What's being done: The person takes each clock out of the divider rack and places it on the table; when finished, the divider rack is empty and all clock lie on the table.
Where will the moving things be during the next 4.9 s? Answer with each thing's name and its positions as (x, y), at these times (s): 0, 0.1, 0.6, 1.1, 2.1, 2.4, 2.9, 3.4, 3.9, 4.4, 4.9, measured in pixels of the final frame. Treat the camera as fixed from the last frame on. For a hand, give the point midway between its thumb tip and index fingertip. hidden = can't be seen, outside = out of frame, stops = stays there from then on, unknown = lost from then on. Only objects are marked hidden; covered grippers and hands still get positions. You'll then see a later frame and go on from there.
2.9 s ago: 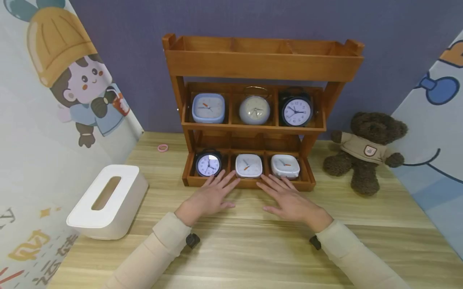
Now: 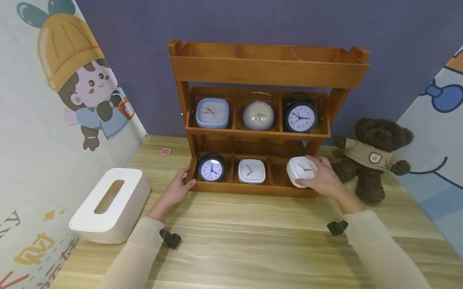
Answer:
small white square clock: (302, 171) (308, 172) (331, 183) (333, 188) (331, 189) (335, 189) stops
right hand: (305, 168) (312, 169) (336, 179) (336, 185) (329, 177) (309, 169) (273, 168) (253, 168) stops

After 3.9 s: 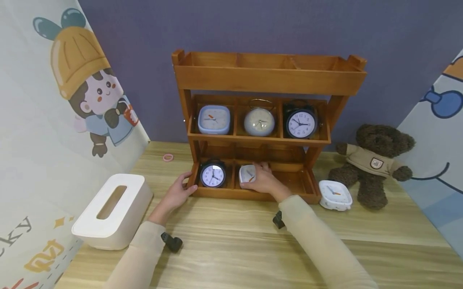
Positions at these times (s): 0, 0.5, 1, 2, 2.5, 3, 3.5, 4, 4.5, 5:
white square clock: (250, 176) (250, 175) (250, 174) (272, 183) (300, 194) (322, 211) (329, 220) (328, 222) (328, 222) (333, 225)
right hand: (250, 174) (250, 174) (251, 174) (273, 179) (301, 190) (324, 208) (332, 217) (330, 219) (330, 220) (308, 200)

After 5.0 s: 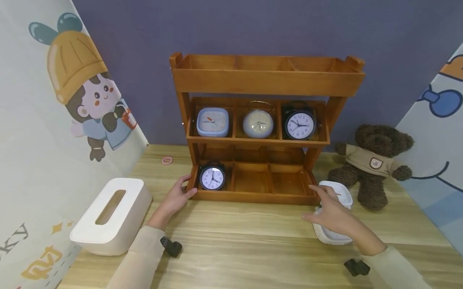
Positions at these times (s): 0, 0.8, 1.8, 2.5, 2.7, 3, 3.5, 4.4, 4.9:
black twin-bell alarm clock: (212, 178) (212, 178) (212, 177) (211, 176) (210, 176) (211, 175) (212, 174) (224, 180) (250, 199)
right hand: (308, 202) (241, 181) (213, 177) (209, 176) (209, 175) (209, 175) (210, 173) (222, 179) (248, 198)

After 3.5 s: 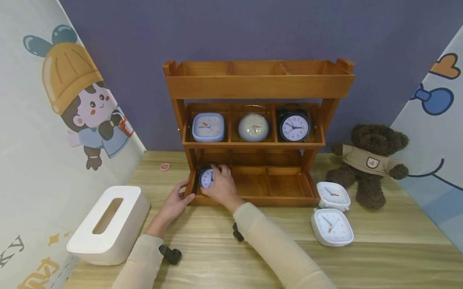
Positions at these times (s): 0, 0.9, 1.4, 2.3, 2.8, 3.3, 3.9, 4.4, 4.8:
black twin-bell alarm clock: (209, 178) (221, 184) (248, 202) (285, 225) (290, 225) stops
right hand: (207, 177) (219, 183) (245, 201) (282, 225) (287, 225) (288, 225) (289, 177) (293, 140) (294, 127)

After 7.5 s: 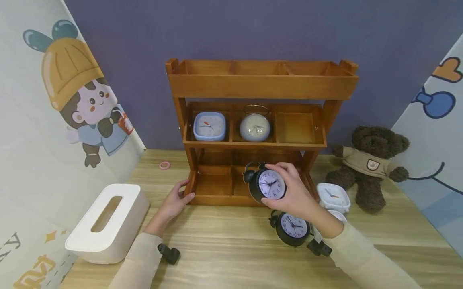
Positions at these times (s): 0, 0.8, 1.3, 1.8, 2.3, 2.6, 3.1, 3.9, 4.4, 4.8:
black twin-bell alarm clock: (270, 185) (254, 218) (253, 223) (254, 224) (256, 224) stops
right hand: (266, 184) (250, 219) (249, 224) (250, 226) (251, 216) (249, 182) (252, 135) (251, 124) (252, 123) (254, 119)

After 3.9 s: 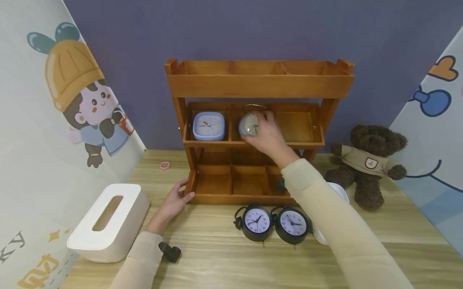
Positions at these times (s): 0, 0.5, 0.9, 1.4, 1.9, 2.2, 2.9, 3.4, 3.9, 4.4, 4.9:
round clock with gold handle: (252, 125) (252, 125) (255, 122) (241, 140) (228, 172) (224, 187) (219, 217) (218, 221) stops
right hand: (250, 123) (250, 122) (253, 118) (238, 138) (226, 171) (220, 187) (214, 217) (215, 222) (214, 220) (207, 148) (208, 129)

